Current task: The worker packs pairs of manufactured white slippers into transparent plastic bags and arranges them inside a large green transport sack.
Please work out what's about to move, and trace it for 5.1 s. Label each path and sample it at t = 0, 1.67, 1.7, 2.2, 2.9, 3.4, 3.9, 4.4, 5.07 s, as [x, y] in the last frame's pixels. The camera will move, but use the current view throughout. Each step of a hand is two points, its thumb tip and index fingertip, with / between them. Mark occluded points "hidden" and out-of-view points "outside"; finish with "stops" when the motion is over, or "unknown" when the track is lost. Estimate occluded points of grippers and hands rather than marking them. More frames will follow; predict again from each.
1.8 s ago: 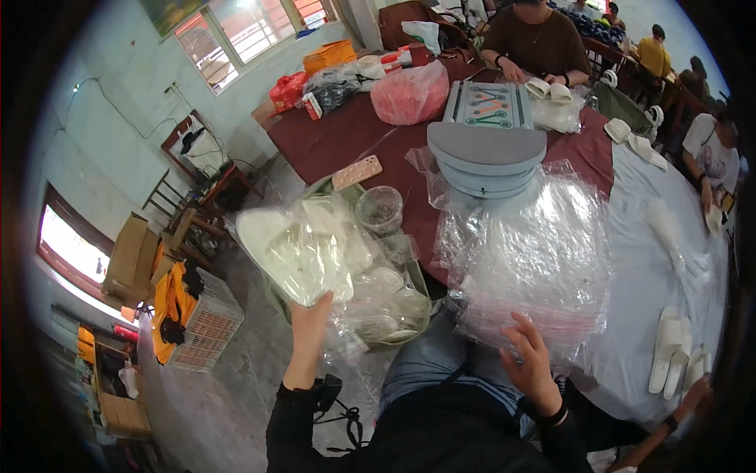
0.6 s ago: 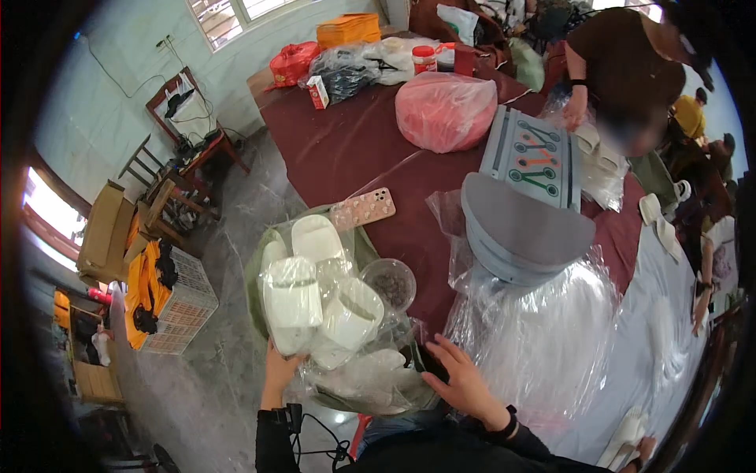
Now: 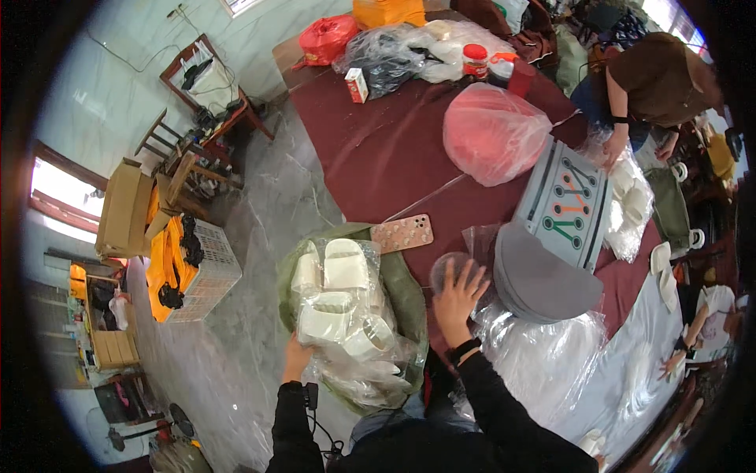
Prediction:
pair of white slippers in a clear bag: [335, 293] [337, 301] [337, 300] [326, 288] [324, 295] [324, 295] [316, 301] [268, 323] [232, 336]
green sack filled with bagged slippers: [354, 325] [352, 322] [352, 324] [342, 315] [344, 310] [348, 305] [339, 312] [310, 331] [254, 341]
left hand: [314, 348]/[308, 330] [368, 357]/[361, 325] [369, 352]/[360, 321] [379, 350]/[367, 319] [289, 311]/[284, 303] [265, 306]/[260, 306] [251, 304]/[251, 295] [250, 307]/[255, 305] [214, 276]/[221, 276]
right hand: [442, 293]/[452, 265] [407, 302]/[415, 311] [407, 304]/[413, 313] [389, 310]/[395, 314] [377, 314]/[383, 319] [409, 326]/[412, 326] [391, 341]/[394, 340] [348, 380]/[352, 381] [294, 415]/[297, 408]

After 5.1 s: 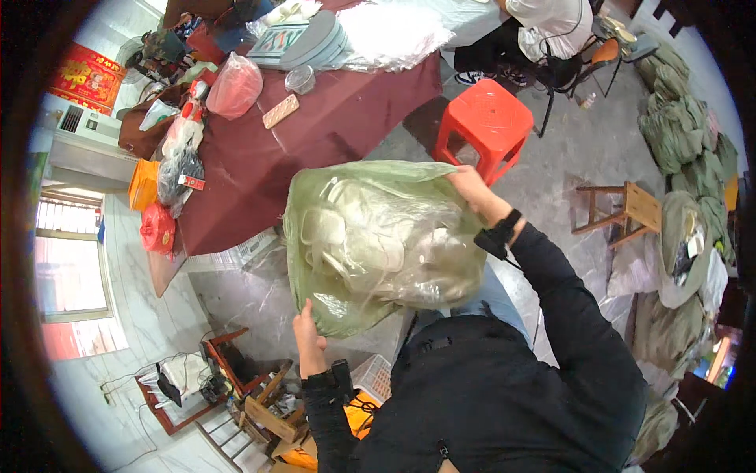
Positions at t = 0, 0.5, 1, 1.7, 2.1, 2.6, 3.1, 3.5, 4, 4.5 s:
green sack filled with bagged slippers: [380, 246] [417, 277] [464, 289] [600, 271] [621, 224] [613, 173] [580, 157] [559, 151] [557, 158] [550, 168]
left hand: [311, 296]/[319, 298] [360, 285]/[362, 285] [398, 309]/[395, 310] [568, 258]/[564, 254] [583, 199]/[580, 195] [572, 145]/[564, 144] [537, 151]/[524, 151] [491, 143]/[481, 152] [505, 151]/[508, 160] [492, 183]/[490, 185]
right hand: [450, 178]/[443, 180] [481, 283]/[479, 282] [531, 277]/[527, 282] [609, 298]/[602, 299] [637, 250]/[630, 249] [635, 195]/[629, 198] [600, 158]/[593, 164] [590, 142]/[585, 148] [589, 157]/[584, 161] [584, 173]/[581, 181]

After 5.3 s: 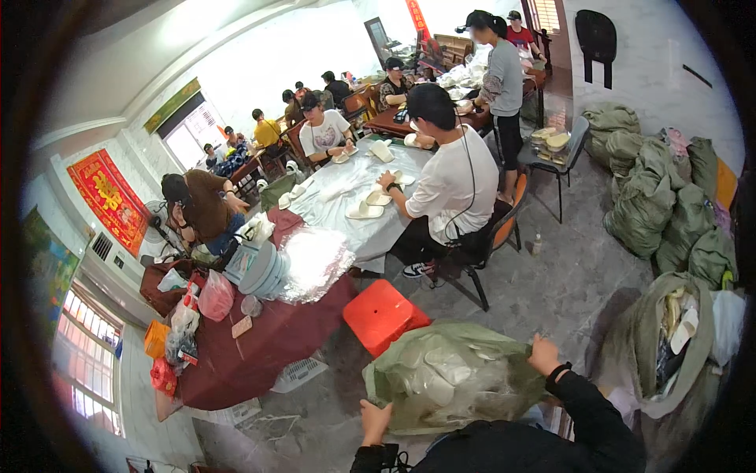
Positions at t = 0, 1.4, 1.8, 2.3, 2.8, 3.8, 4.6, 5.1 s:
green sack filled with bagged slippers: [452, 378] [536, 347] [579, 314] [597, 280] [611, 225] [618, 201] [608, 166] [615, 163]
left hand: [387, 405]/[373, 408] [473, 374]/[465, 378] [513, 323]/[504, 334] [552, 264]/[541, 272] [570, 210]/[562, 220] [593, 190]/[590, 194] [590, 163]/[587, 169] [597, 158]/[594, 166]
right hand: [529, 357]/[539, 342] [581, 369]/[578, 371] [620, 355]/[614, 361] [618, 338]/[613, 340] [639, 275]/[633, 278] [645, 236]/[647, 248] [642, 191]/[641, 196] [645, 181]/[645, 188]

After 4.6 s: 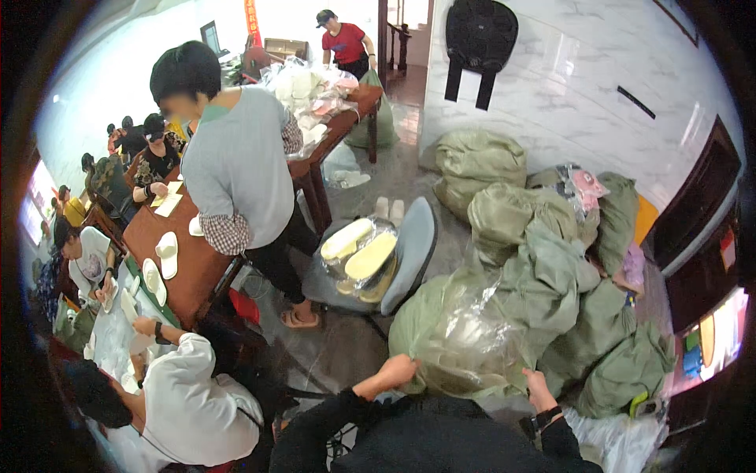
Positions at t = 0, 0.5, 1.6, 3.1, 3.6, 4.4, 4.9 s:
green sack filled with bagged slippers: [461, 337] [477, 309] [476, 302] [464, 316] [463, 326] [480, 317] [474, 313]
left hand: [416, 362]/[411, 367] [436, 336]/[429, 348] [486, 351]/[480, 353] [233, 218]/[226, 197] [233, 205]/[231, 183] [405, 295]/[412, 303] [385, 302]/[392, 302]
right hand: [522, 369]/[518, 372] [533, 324]/[529, 332] [487, 323]/[500, 339] [498, 327]/[501, 326] [498, 323]/[510, 329] [502, 327]/[513, 329] [504, 316]/[517, 326]

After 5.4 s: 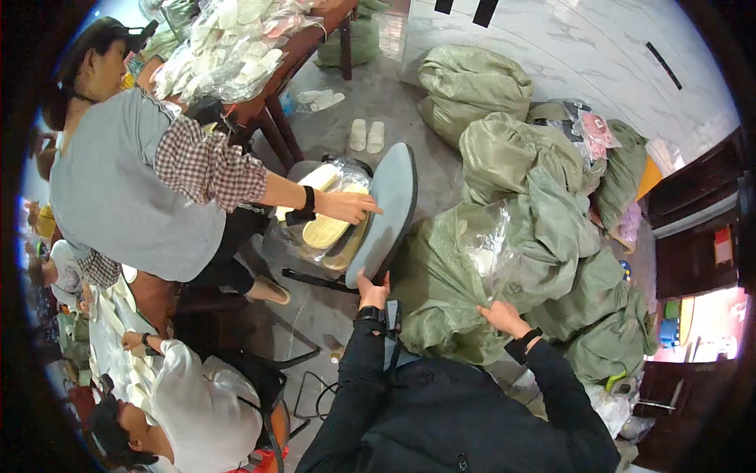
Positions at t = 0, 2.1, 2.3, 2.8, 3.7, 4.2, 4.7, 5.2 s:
green sack filled with bagged slippers: [461, 278] [464, 210] [459, 195] [448, 172] [422, 150] [421, 103] [426, 37] [390, 24]
gray padded chair: [369, 222] [319, 254] stops
left hand: [360, 267]/[370, 267] [441, 248]/[435, 255] [449, 229]/[440, 237] [436, 210]/[412, 198] [407, 190]/[408, 186] [392, 205]/[385, 201] [367, 131]/[371, 139] [339, 93]/[340, 103]
right hand: [478, 309]/[495, 317] [539, 209]/[532, 209] [530, 190]/[525, 193] [502, 163]/[500, 168] [484, 117]/[478, 124] [446, 82]/[450, 89] [438, 45]/[447, 52] [415, 33]/[420, 40]

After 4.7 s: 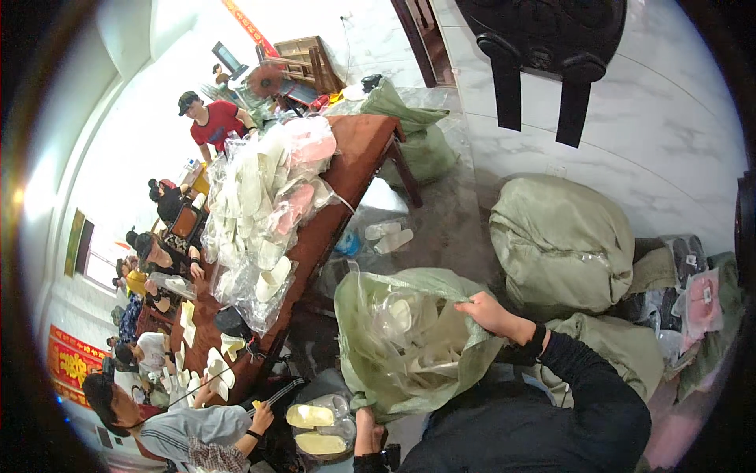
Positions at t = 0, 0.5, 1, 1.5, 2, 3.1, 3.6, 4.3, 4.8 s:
green sack filled with bagged slippers: [413, 338] [411, 293] [415, 254] [436, 187] [445, 192] [439, 202] [449, 191] [446, 177] [446, 177]
empty green woven sack: [404, 109] [404, 109] [404, 109] [404, 109] [404, 109] [404, 109] [378, 77] [371, 190] [430, 391]
left hand: [370, 391]/[378, 391] [356, 328]/[364, 329] [361, 261]/[372, 262] [377, 177]/[382, 179] [394, 171]/[399, 176] [389, 195]/[398, 200] [381, 204]/[392, 213] [342, 277]/[337, 280] [465, 424]/[458, 435]
right hand: [462, 304]/[476, 315] [449, 247]/[455, 258] [458, 183]/[466, 193] [477, 130]/[474, 137] [469, 155]/[469, 156] [405, 115]/[405, 113] [357, 93]/[357, 95] [389, 234]/[391, 247] [447, 261]/[446, 264]

